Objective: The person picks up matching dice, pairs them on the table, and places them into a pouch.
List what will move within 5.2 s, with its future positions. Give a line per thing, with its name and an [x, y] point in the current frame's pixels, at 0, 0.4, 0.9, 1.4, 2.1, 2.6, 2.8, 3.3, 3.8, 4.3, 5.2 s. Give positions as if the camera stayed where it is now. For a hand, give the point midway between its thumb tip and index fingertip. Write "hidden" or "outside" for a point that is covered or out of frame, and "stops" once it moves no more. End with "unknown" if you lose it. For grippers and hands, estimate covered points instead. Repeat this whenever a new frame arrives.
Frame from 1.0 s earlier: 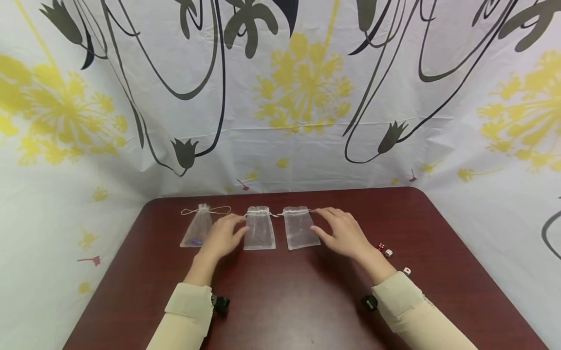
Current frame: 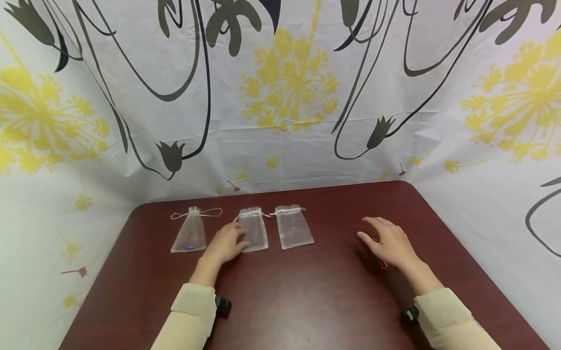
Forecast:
red die: [375, 240] [375, 240] [373, 240] [373, 241] [355, 238] [345, 241] [333, 247] [300, 256] [273, 272] [265, 283] [265, 285]
right hand: [365, 226] [378, 230] [377, 239] [374, 242] [355, 239] [344, 242] [333, 248] [299, 259] [273, 276] [264, 289] [294, 256]

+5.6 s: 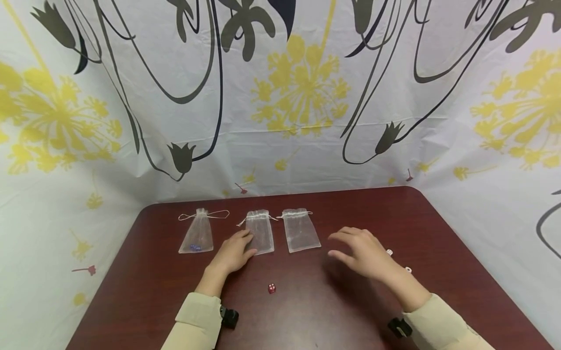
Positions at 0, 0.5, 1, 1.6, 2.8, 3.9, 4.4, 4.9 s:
red die: [391, 271] [391, 271] [391, 271] [391, 270] [381, 257] [323, 251] [296, 260] [292, 285]
right hand: [333, 246] [358, 245] [378, 245] [390, 259] [384, 257] [326, 254] [300, 262] [295, 287]

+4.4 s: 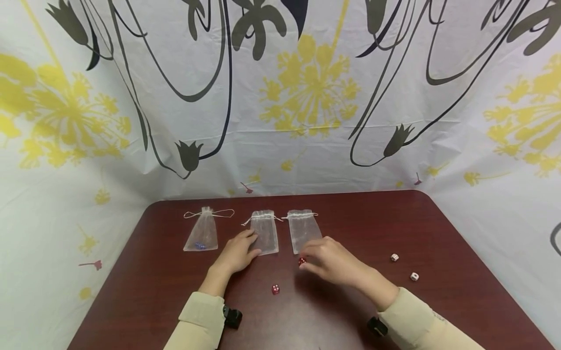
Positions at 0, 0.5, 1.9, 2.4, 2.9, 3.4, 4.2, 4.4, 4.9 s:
red die: [302, 262] [297, 287] stops
sheer white drawstring pouch: [265, 232] [265, 232] [265, 232] [265, 235] [268, 237] [270, 231] [282, 227] stops
right hand: [305, 264] [300, 289] [291, 239] [297, 239] [300, 236] [303, 229] [305, 212] stops

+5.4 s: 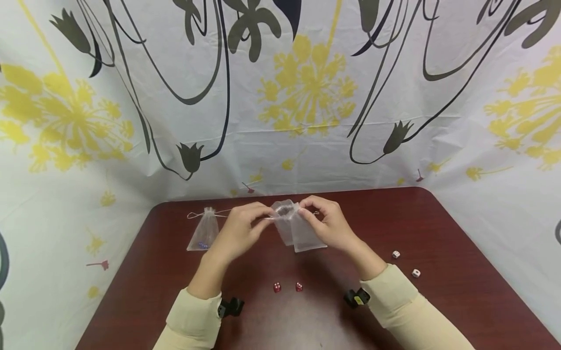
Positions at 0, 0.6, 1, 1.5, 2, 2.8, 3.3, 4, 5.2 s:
red die: [277, 287] [277, 287] [277, 287] [277, 287] [276, 285] [275, 277] [279, 234] [280, 211] [276, 247]
sheer white drawstring pouch: [284, 223] [276, 220] [274, 220] [273, 218] [274, 221] [272, 224] [272, 228] [277, 233] [270, 233]
left hand: [280, 218] [271, 216] [263, 214] [262, 214] [264, 217] [263, 219] [264, 221] [271, 225] [269, 224]
right hand: [304, 212] [295, 221] [292, 240] [284, 263] [278, 281] [278, 278] [282, 237] [284, 215] [304, 229]

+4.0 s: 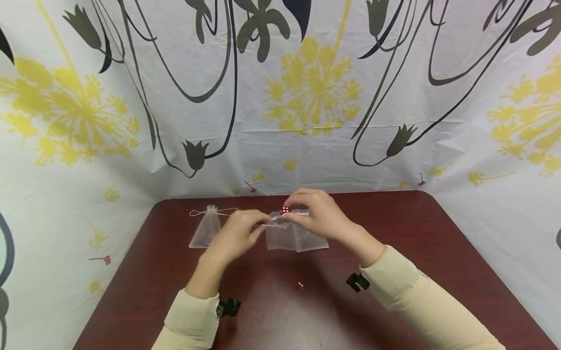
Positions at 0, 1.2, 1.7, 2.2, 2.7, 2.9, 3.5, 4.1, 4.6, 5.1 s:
red die: [285, 210] [280, 246] [282, 246] [284, 249] [281, 249] [281, 249] [280, 250] [284, 251] [291, 253] [289, 251]
red die: [300, 285] [300, 285] [300, 285] [300, 285] [300, 285] [300, 283] [301, 271] [297, 219] [290, 235] [284, 251]
right hand: [288, 214] [308, 229] [312, 241] [304, 260] [299, 275] [299, 283] [303, 273] [297, 222] [289, 218] [299, 217]

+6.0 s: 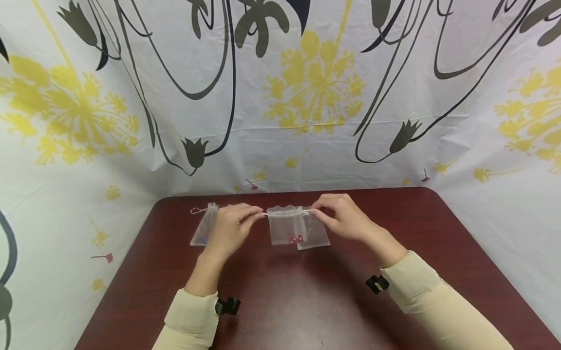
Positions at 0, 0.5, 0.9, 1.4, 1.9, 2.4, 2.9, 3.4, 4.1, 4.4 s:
red die: [299, 238] [288, 240] [288, 239] [265, 246] [264, 244] [267, 236] stops
red die: [294, 240] [282, 237] [283, 236] [258, 243] [259, 244] [262, 234] stops
sheer white drawstring pouch: [286, 226] [281, 222] [280, 221] [256, 232] [255, 228] [262, 224] stops
left hand: [269, 213] [255, 205] [246, 206] [230, 218] [226, 217] [231, 212] [257, 220] [276, 222] [302, 234] [312, 245]
right hand: [315, 214] [322, 210] [327, 206] [298, 208] [290, 201] [294, 192] [326, 200] [348, 206] [368, 213] [375, 217]

